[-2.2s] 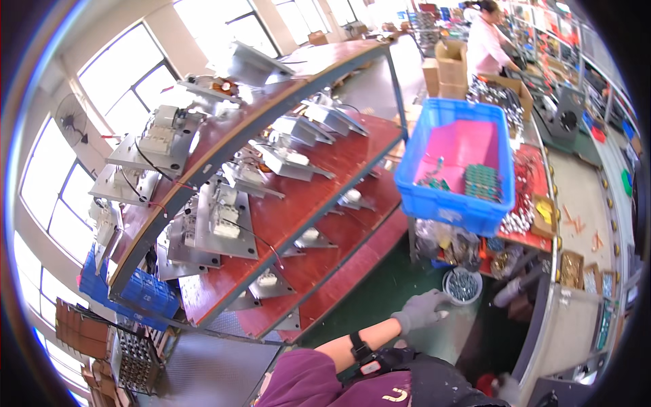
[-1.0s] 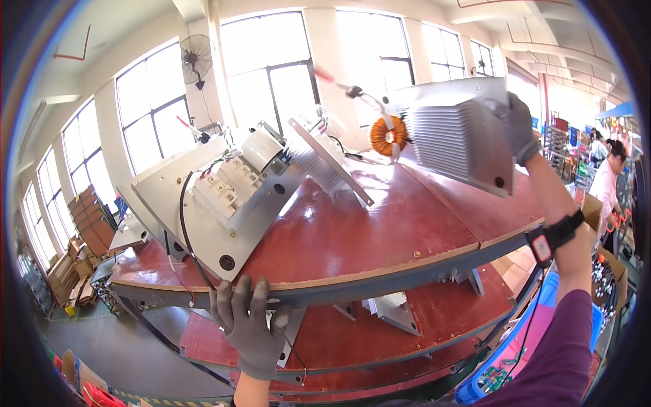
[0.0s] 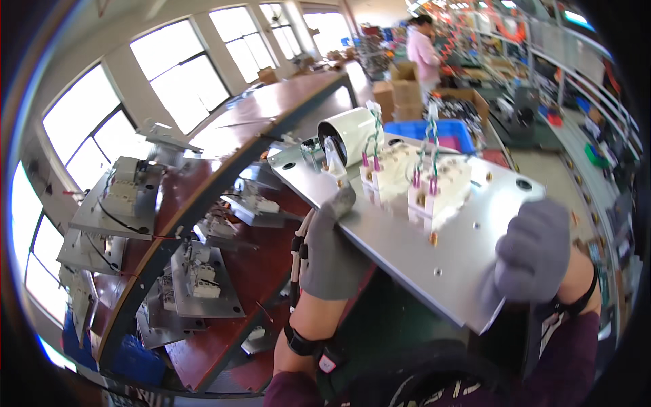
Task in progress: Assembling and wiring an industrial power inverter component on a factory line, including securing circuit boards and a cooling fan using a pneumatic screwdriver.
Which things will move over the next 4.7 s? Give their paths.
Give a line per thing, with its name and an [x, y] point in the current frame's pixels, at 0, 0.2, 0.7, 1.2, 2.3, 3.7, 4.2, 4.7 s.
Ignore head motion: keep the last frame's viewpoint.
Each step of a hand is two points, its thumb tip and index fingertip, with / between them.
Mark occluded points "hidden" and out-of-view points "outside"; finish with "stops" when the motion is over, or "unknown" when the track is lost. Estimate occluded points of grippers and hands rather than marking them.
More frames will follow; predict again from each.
silver mounting plate with heat sink and electronics: [417, 209] [541, 241] [608, 247] [583, 151] hidden hidden hidden hidden
left hand: [340, 189]/[361, 176] [466, 211]/[478, 193] [582, 283]/[568, 257] [570, 194]/[578, 194] unknown
right hand: [501, 275]/[510, 259] [591, 254]/[603, 213] [518, 265]/[534, 245] [611, 222]/[613, 217] unknown

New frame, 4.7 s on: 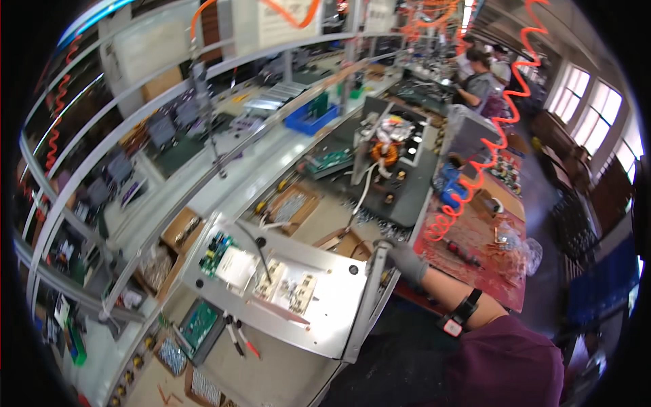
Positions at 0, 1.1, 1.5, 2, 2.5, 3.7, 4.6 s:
red and gray pneumatic screwdriver: [463, 253] [471, 254] [464, 258] [413, 374] [403, 388] [412, 374] [409, 361]
left hand: [240, 355]/[233, 348] [280, 399]/[279, 390] [320, 399]/[313, 391] [341, 374]/[344, 365] [337, 373]/[344, 366] [344, 358]/[357, 353] [323, 344]/[330, 346]
right hand: [384, 246]/[381, 244] [467, 263]/[460, 265] [455, 272]/[448, 264] [416, 373]/[400, 355] [406, 387]/[398, 374] [407, 387]/[388, 369] [399, 380]/[392, 366]

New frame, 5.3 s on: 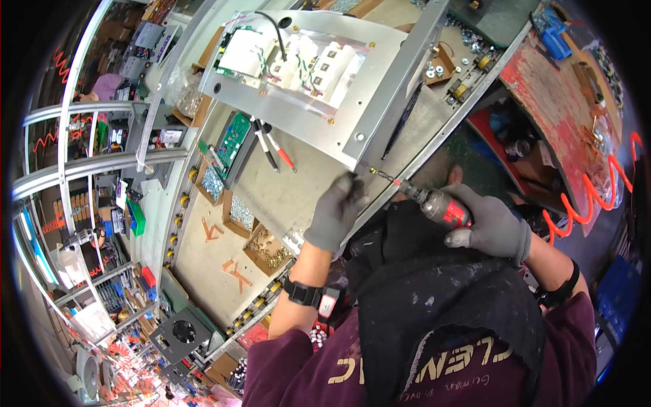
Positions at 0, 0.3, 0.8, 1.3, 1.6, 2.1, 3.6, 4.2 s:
silver mounting plate with heat sink and electronics: [300, 81] [300, 81] [300, 81] [300, 81] [278, 29] [286, 35] [324, 34] [324, 34]
dark gray inverter chassis with fan panel: [397, 92] [397, 92] [397, 92] [397, 92] [401, 98] [381, 113] [377, 133] [377, 133]
red and gray pneumatic screwdriver: [440, 208] [464, 204] [483, 184] [479, 127] [486, 128] [480, 124] [542, 93] hidden
left hand: [346, 177]/[358, 177] [399, 166]/[409, 173] [435, 121]/[445, 132] [477, 127]/[470, 148] [369, 49]/[372, 34] [386, 72]/[404, 56] [270, 53]/[254, 48] [308, 148]/[291, 145]
right hand: [445, 240]/[451, 201] [477, 221]/[474, 199] [505, 184]/[492, 182] [495, 150]/[479, 123] [502, 148]/[483, 127] [493, 146]/[476, 126] [537, 89]/[544, 80] [504, 34]/[502, 24]

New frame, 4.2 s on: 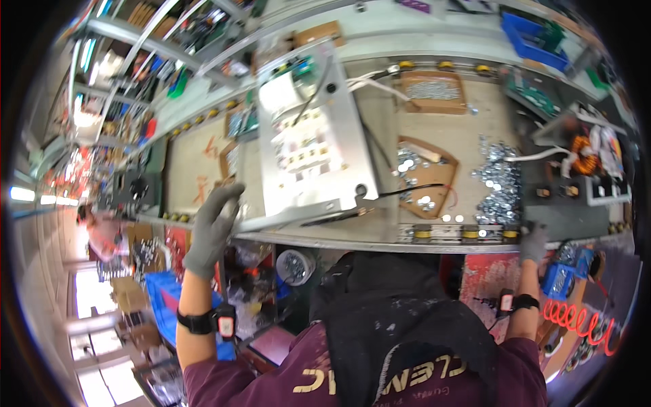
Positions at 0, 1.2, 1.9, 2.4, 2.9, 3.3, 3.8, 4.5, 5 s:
silver mounting plate with heat sink and electronics: [310, 142] [358, 127] [323, 139] [291, 134] [293, 148] [293, 148] [336, 117] [312, 139] [273, 135]
dark gray inverter chassis with fan panel: [305, 216] [360, 208] [400, 37] [291, 47] [294, 33] [294, 33] [318, 38] [290, 45] [246, 61]
open inverter unit with copper coil on green pallet: [580, 163] [625, 170] stops
red and black wire lead with white connector: hidden hidden hidden hidden hidden hidden [198, 271] [123, 273] [206, 239]
left hand: [235, 204]/[240, 190] [263, 87]/[263, 84] [296, 221]/[307, 222] [316, 215]/[339, 219] [296, 240]/[314, 233] [238, 253]/[246, 247] [200, 270]/[200, 272] [100, 278]/[101, 277] [231, 218]/[231, 205]
right hand: [526, 229]/[535, 221] [310, 235]/[312, 218] [430, 35]/[432, 25] [382, 92]/[388, 89] [439, 176]/[434, 167] [380, 173]/[373, 178] [416, 179]/[417, 166] [394, 169]/[388, 167] [352, 165]/[350, 164]

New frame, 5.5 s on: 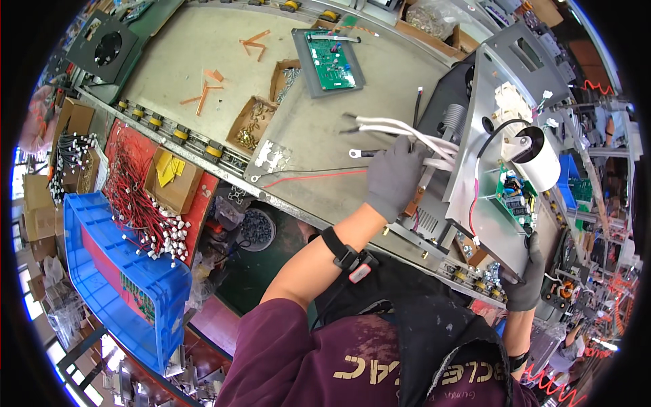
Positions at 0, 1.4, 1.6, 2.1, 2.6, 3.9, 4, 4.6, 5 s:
silver mounting plate with heat sink and electronics: [503, 163] [463, 217] stops
dark gray inverter chassis with fan panel: [519, 66] [417, 243] stops
red and black wire lead with white connector: [320, 174] [333, 217] [329, 216] [327, 215] [339, 235] [329, 264] [330, 264] [349, 264] [360, 266]
left hand: [419, 167]/[417, 146] [410, 190]/[416, 191] [413, 192]/[418, 193] [418, 193]/[419, 195] [389, 222]/[397, 224] [327, 258]/[345, 258] [326, 257]/[345, 257] [356, 292]/[358, 285] [365, 296]/[367, 288]
right hand: [536, 233]/[516, 226] [429, 237]/[425, 229] [427, 239]/[428, 247] [423, 233]/[426, 218] [428, 254]/[431, 240] [334, 309]/[330, 303] [335, 309]/[332, 304] [380, 288]/[376, 282] [394, 284]/[386, 274]

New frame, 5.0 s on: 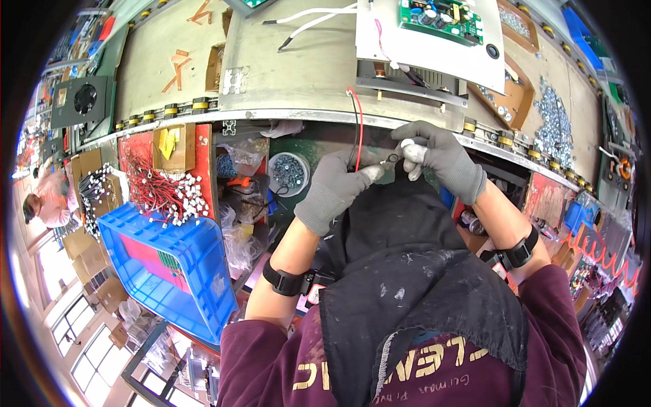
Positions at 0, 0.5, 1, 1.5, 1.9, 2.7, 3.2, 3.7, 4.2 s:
red and black wire lead with white connector: [358, 137] [377, 130] [382, 130] [416, 124] [416, 117] [418, 88] [422, 85] [429, 81] [390, 140]
steel bolt with washers: [407, 149] [411, 154] [405, 156] [446, 99] hidden hidden hidden hidden hidden
left hand: [377, 171]/[380, 164] [389, 168]/[393, 162] [396, 166]/[394, 152] [390, 103]/[377, 94] [403, 79]/[396, 78] [389, 62]/[398, 51] [399, 65]/[395, 55] [396, 61]/[393, 51] [413, 66]/[397, 50]
right hand: [408, 146]/[396, 139] [414, 166]/[397, 148] [412, 151]/[398, 140] [453, 107]/[443, 95] [446, 93]/[442, 86] [441, 87]/[439, 78] [450, 84]/[450, 81] [452, 81]/[454, 77] [456, 82]/[457, 72]

